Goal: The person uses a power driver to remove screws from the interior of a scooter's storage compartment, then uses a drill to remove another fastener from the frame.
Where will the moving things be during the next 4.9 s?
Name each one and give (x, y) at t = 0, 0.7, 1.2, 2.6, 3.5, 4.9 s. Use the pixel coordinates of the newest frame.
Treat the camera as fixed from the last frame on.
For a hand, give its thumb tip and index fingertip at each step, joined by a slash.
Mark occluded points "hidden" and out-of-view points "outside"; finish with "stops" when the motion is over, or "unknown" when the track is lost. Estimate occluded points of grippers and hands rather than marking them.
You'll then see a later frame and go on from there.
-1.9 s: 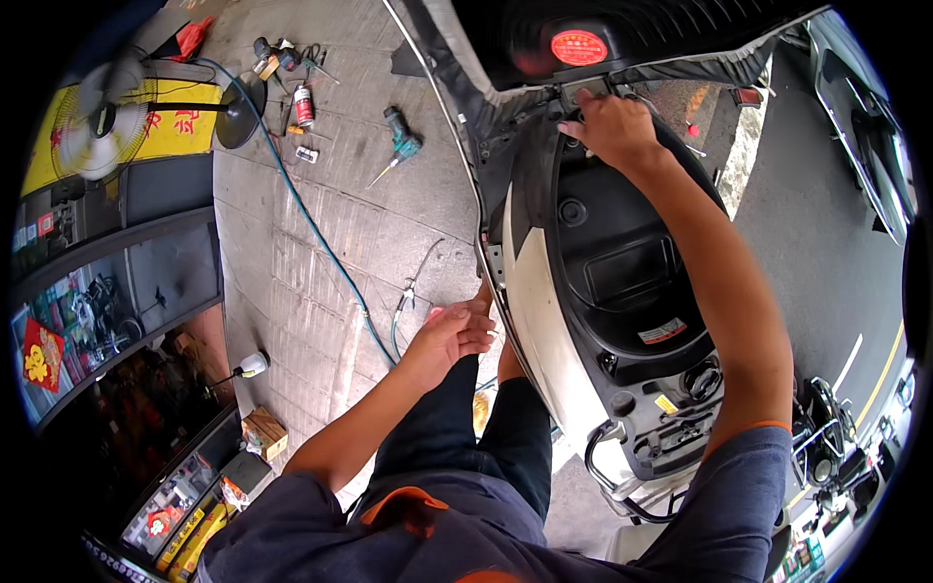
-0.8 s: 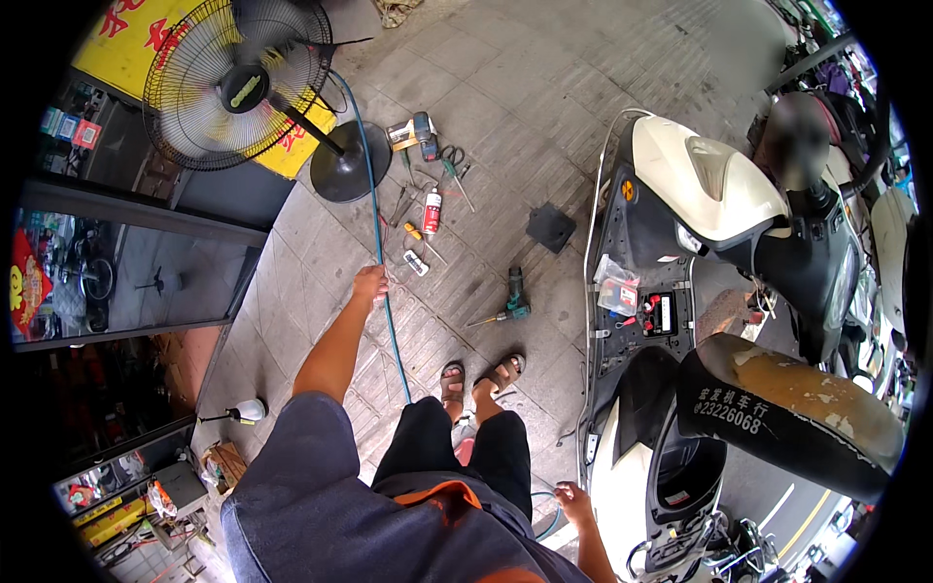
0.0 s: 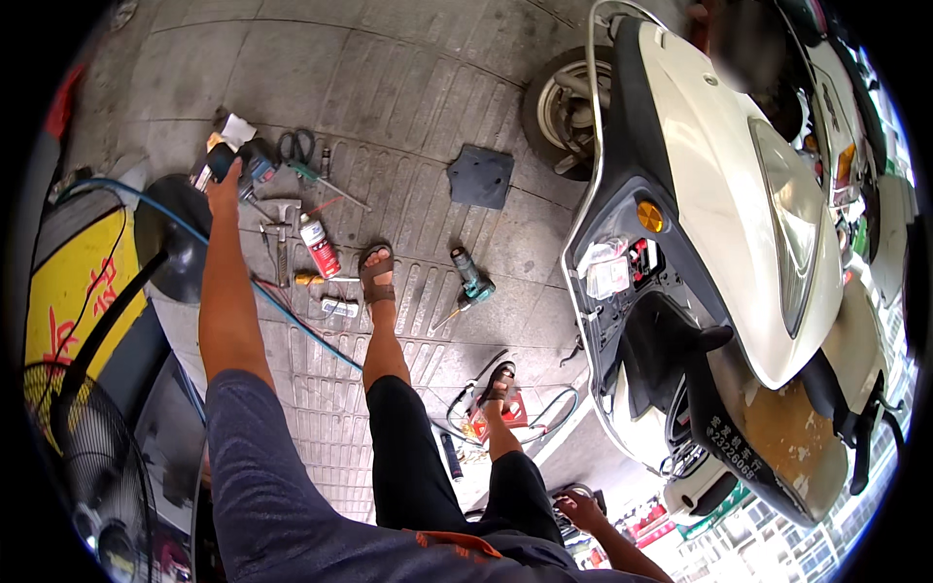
black and blue cordless impact driver: (245, 162) (514, 390) (657, 517) (697, 372) (695, 365) (668, 372)
left hand: (242, 158)/(218, 177) (482, 406)/(494, 361) (642, 530)/(667, 503) (629, 434)/(621, 421) (640, 427)/(634, 416) (647, 330)/(653, 329)
right hand: (556, 507)/(555, 498) (539, 442)/(547, 422) (629, 520)/(642, 503) (688, 382)/(699, 363) (687, 377)/(698, 353) (680, 393)/(689, 374)

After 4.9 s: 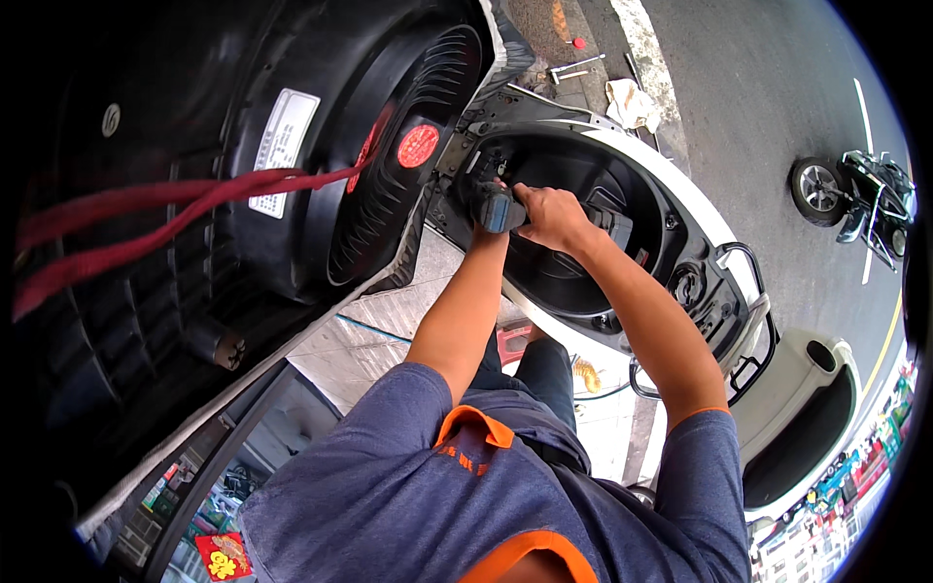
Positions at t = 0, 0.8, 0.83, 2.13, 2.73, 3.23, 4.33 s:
black and blue cordless impact driver: (504, 210) (486, 207) (485, 204) (497, 217) (483, 186) (479, 186) (657, 453)
left hand: (479, 179)/(495, 172) (467, 189)/(478, 192) (468, 188)/(478, 193) (487, 165)/(498, 178) (482, 170)/(494, 169) (481, 164)/(499, 160) (619, 366)/(623, 336)
right hand: (522, 228)/(518, 193) (502, 216)/(503, 192) (502, 217)/(504, 191) (519, 226)/(524, 204) (510, 197)/(517, 178) (507, 197)/(515, 170) (632, 466)/(647, 447)

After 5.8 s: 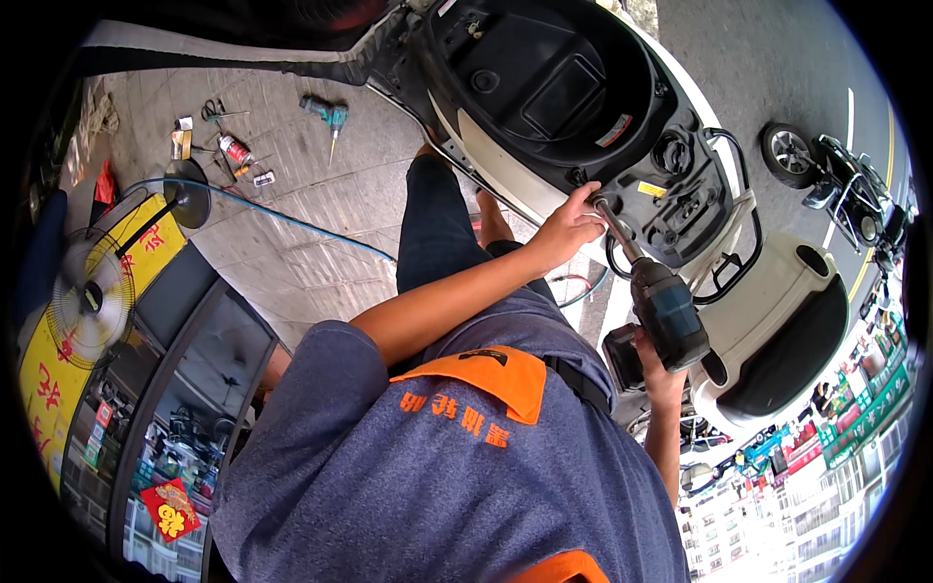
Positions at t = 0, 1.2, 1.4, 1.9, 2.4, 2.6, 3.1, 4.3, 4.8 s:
black and blue cordless impact driver: (662, 319) (666, 279) (674, 272) (671, 253) (769, 217) (767, 215) (779, 200) (775, 163) (789, 304)
left hand: (600, 230)/(598, 187) (565, 201)/(571, 177) (568, 200)/(574, 173) (632, 194)/(633, 188) (707, 131)/(719, 130) (707, 131)/(717, 131) (717, 123)/(726, 120) (700, 106)/(711, 101) (741, 186)/(751, 188)
right hand: (638, 336)/(642, 322) (652, 306)/(661, 279) (658, 305)/(667, 277) (667, 305)/(676, 279) (757, 221)/(748, 206) (754, 217)/(745, 205) (767, 202)/(758, 192) (765, 181)/(759, 174) (770, 321)/(773, 299)

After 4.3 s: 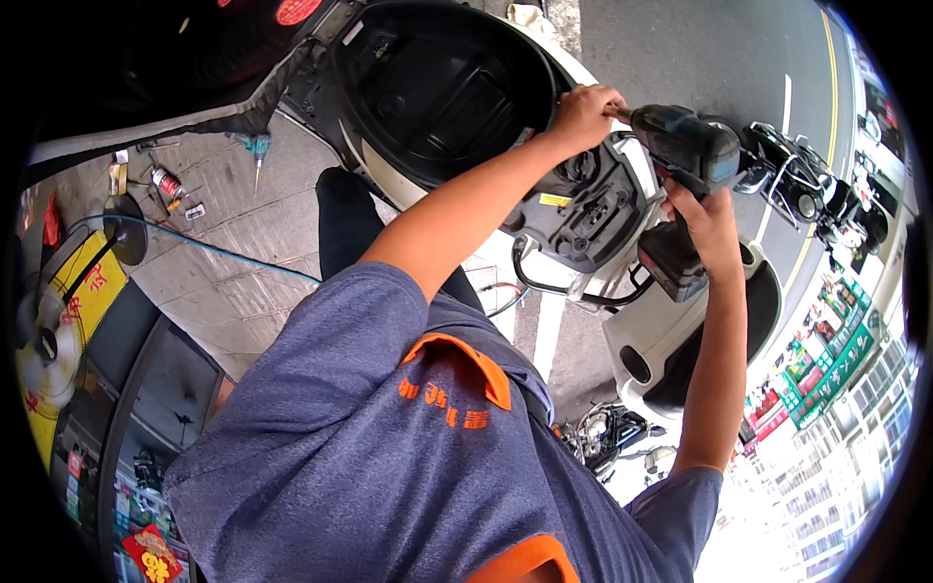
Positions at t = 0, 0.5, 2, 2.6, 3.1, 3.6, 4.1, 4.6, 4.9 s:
black and blue cordless impact driver: (687, 160) (706, 300) (666, 362) (662, 358) (659, 359) (640, 365) (689, 332) (689, 335) (695, 330)
left hand: (607, 111)/(619, 104) (648, 188)/(660, 188) (625, 292)/(633, 290) (622, 290)/(631, 287) (616, 282)/(628, 279) (617, 278)/(628, 276) (660, 242)/(672, 241) stops
right hand: (672, 181)/(666, 174) (681, 322)/(683, 299) (643, 372)/(648, 354) (638, 368)/(647, 349) (636, 368)/(641, 350) (618, 381)/(631, 361) (677, 332)/(674, 314) (673, 334)/(676, 315) (679, 329)/(681, 311)

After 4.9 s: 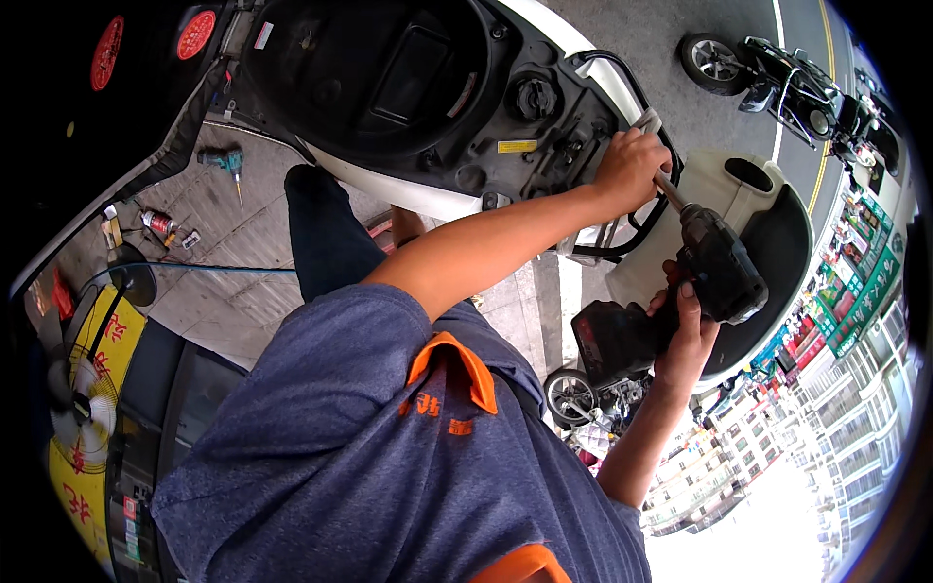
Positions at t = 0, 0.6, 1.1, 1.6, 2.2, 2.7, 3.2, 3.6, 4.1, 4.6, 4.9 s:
black and blue cordless impact driver: (711, 277) (727, 252) (726, 245) (716, 234) (710, 245) (711, 236) (719, 226) (719, 224) (719, 224) (719, 220) (701, 194)
left hand: (652, 176)/(664, 172) (677, 167)/(685, 166) (669, 166)/(680, 166) (643, 173)/(651, 166) (565, 250)/(557, 221) (581, 253)/(575, 231) (564, 248)/(579, 228) (554, 254)/(555, 219) (569, 233)/(560, 208) (582, 165)/(588, 142) (618, 135)/(628, 119)
right hand: (688, 281)/(690, 256) (707, 254)/(700, 239) (703, 249)/(697, 236) (704, 241)/(691, 228) (697, 237)/(673, 232) (693, 231)/(676, 226) (698, 223)/(698, 232) (699, 216)/(687, 225) (700, 207)/(681, 211) stops

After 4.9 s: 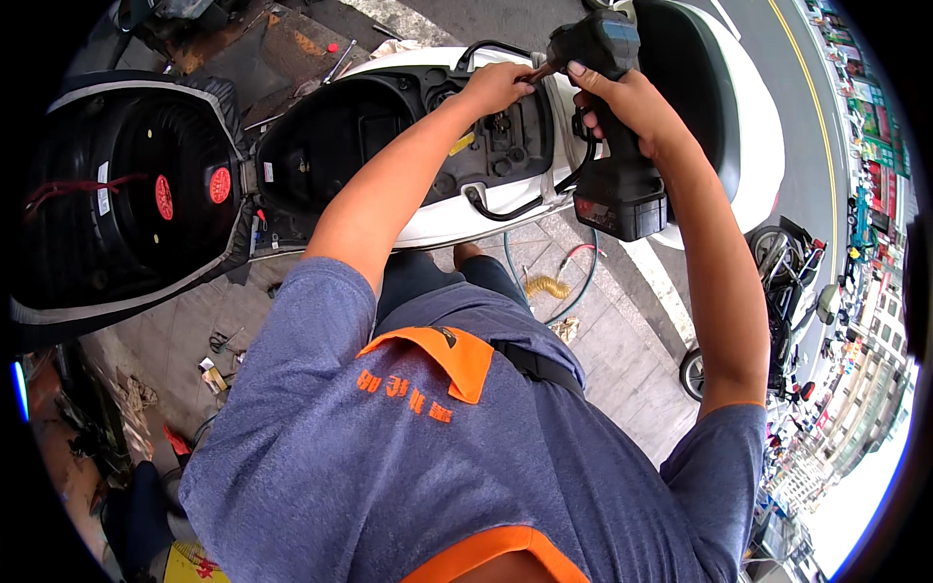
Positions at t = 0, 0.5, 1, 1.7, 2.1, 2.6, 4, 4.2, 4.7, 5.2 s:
black and blue cordless impact driver: (602, 73) (623, 126) (628, 148) (634, 154) (596, 166) (616, 156) (595, 179) (595, 184) (598, 180) (619, 170)
left hand: (530, 90)/(532, 75) (540, 145)/(545, 134) (539, 156)/(546, 145) (542, 155)/(550, 144) (526, 161)/(535, 148) (458, 138)/(465, 133) (565, 187)/(571, 195) (573, 186)/(566, 183) (597, 117)/(565, 120) (603, 183)/(601, 152)
right hand: (565, 71)/(578, 90) (602, 122)/(601, 147) (608, 151)/(600, 168) (609, 158)/(604, 175) (569, 197)/(592, 184) (599, 159)/(598, 176) (573, 206)/(592, 184) (574, 217)/(604, 159) (580, 215)/(607, 156) (602, 197)/(606, 190)

